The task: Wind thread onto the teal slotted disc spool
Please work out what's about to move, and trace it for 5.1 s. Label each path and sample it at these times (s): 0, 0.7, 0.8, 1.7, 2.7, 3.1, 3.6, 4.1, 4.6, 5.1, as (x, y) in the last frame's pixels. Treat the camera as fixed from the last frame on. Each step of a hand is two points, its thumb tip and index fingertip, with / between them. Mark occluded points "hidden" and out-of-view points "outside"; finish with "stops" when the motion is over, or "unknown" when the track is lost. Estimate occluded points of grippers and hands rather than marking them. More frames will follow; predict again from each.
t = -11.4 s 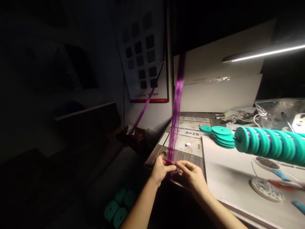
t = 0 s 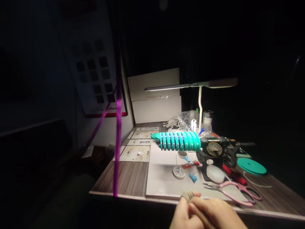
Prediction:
left hand: (209, 219)/(199, 194) (204, 222)/(198, 197) (203, 213)/(196, 198) (195, 160)/(195, 163) (191, 147)/(192, 149) (189, 148)/(193, 150) (192, 190)/(192, 182) (203, 196)/(200, 186) (200, 192)/(204, 201) (200, 148)/(200, 151)
right hand: (188, 207)/(196, 223) (194, 202)/(194, 210) (195, 200)/(196, 209) (195, 137)/(194, 139) (193, 143)/(191, 137) (191, 142)/(191, 136) (191, 182)/(188, 181) (196, 187)/(198, 195) (202, 187)/(205, 196) (195, 132)/(194, 137)

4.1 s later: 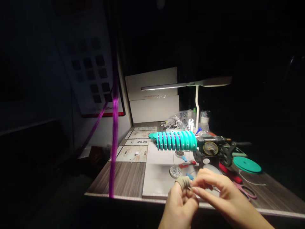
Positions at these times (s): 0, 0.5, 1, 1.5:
left hand: (198, 196)/(195, 186) (195, 192)/(199, 200) (195, 147)/(196, 151) (193, 145)/(194, 148)
right hand: (191, 187)/(193, 195) (197, 187)/(200, 196) (190, 132)/(190, 136) (191, 138)/(189, 137)

